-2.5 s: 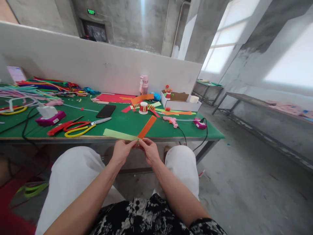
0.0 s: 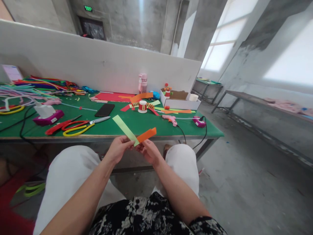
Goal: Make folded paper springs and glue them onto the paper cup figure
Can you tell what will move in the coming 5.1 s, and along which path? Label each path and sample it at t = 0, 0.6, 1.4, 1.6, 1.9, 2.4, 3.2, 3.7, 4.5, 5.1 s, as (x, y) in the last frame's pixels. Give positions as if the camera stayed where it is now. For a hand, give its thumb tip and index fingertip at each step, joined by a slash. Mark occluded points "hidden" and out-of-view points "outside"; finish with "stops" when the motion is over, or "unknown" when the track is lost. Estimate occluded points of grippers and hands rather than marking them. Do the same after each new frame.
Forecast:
left hand: (138, 142)/(134, 143) (139, 141)/(136, 141) (142, 139)/(138, 138) (140, 137)/(136, 137) (138, 138)/(134, 137) (139, 139)/(135, 137) (139, 139)/(137, 138) (140, 140)/(136, 139) (138, 136)/(132, 138) (136, 135)/(130, 138)
right hand: (140, 138)/(138, 140) (137, 140)/(138, 141) (142, 136)/(142, 137) (141, 137)/(142, 138) (140, 137)/(142, 136) (141, 136)/(144, 138) (138, 139)/(139, 140) (138, 140)/(139, 140) (138, 138)/(138, 142) (133, 143)/(135, 145)

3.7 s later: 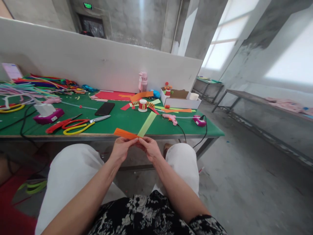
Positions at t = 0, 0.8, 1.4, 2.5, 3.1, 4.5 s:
left hand: (140, 138)/(137, 138) (138, 135)/(133, 137) (136, 133)/(131, 137) (140, 138)/(138, 138) (139, 142)/(136, 144) (144, 142)/(140, 135)
right hand: (138, 138)/(140, 139) (138, 137)/(138, 140) (133, 141)/(135, 143) (139, 136)/(140, 140) (136, 140)/(135, 143) (147, 133)/(144, 137)

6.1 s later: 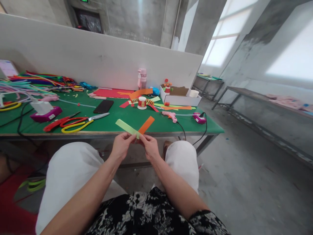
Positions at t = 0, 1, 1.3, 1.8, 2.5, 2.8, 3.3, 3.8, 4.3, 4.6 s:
green and orange folded paper strips: (138, 135) (137, 137) (137, 138) (138, 138) (136, 134) (141, 134) (135, 139) (134, 141) (134, 141) (137, 143)
left hand: (138, 134)/(134, 138) (137, 137)/(135, 137) (138, 139)/(134, 139) (140, 139)/(137, 137) (136, 135)/(132, 135) (141, 138)/(135, 142) (131, 138)/(132, 136) (133, 139)/(132, 140) stops
right hand: (138, 134)/(138, 135) (140, 132)/(138, 136) (138, 135)/(138, 137) (140, 134)/(138, 138) (140, 134)/(140, 131) (142, 133)/(143, 134) (133, 139)/(136, 141) (132, 140)/(135, 142) (134, 138)/(136, 142) (137, 137)/(138, 141)

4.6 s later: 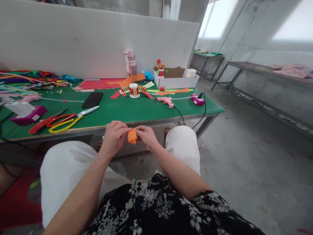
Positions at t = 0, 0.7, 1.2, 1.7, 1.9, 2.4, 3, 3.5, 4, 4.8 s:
green and orange folded paper strips: (133, 134) (136, 131) (131, 135) (130, 128) (131, 128) (130, 131) (129, 130) (131, 130) (131, 129) (134, 127)
left hand: (129, 129)/(133, 131) (127, 131)/(134, 128) (131, 133)/(130, 133) (130, 127)/(127, 128) (132, 128)/(130, 128) (130, 128)/(128, 131) (127, 128)/(124, 130) (130, 126)/(129, 130) (133, 129)/(131, 134) (133, 129)/(130, 132)
right hand: (131, 128)/(133, 131) (135, 129)/(135, 129) (134, 130)/(133, 126) (131, 127)/(132, 125) (132, 127)/(133, 126) (129, 129)/(132, 129) (140, 118)/(140, 122) (129, 129)/(131, 129) (132, 127)/(133, 127) (134, 127)/(135, 125)

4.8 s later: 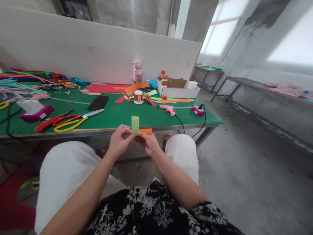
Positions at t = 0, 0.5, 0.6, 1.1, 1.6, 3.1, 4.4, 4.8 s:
green and orange folded paper strips: (136, 132) (134, 132) (134, 132) (133, 132) (131, 136) (131, 138) (136, 133) (136, 135)
left hand: (135, 133)/(132, 136) (135, 133)/(129, 130) (136, 133)/(130, 130) (136, 133)/(133, 132) (132, 131)/(130, 133) (126, 127)/(123, 130) (128, 130)/(128, 130) (138, 135)/(135, 135)
right hand: (136, 132)/(138, 130) (136, 131)/(136, 130) (135, 132)/(135, 130) (133, 132)/(134, 134) (130, 136)/(132, 137) (130, 137)/(132, 137) (135, 133)/(137, 133) (136, 132)/(138, 132)

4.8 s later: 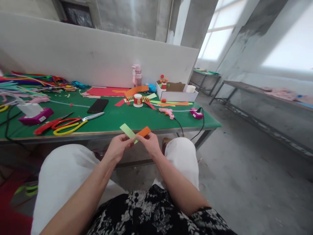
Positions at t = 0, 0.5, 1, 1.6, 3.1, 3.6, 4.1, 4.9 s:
left hand: (138, 138)/(135, 138) (132, 133)/(127, 136) (136, 135)/(133, 135) (136, 134)/(134, 134) (139, 136)/(135, 135) (137, 135)/(137, 136) (131, 133)/(129, 132) (138, 139)/(134, 139)
right hand: (135, 135)/(137, 136) (144, 127)/(140, 129) (135, 133)/(137, 134) (140, 129)/(138, 131) (136, 134)/(140, 136) (137, 133)/(139, 134) (135, 134)/(137, 136) (135, 135)/(137, 136)

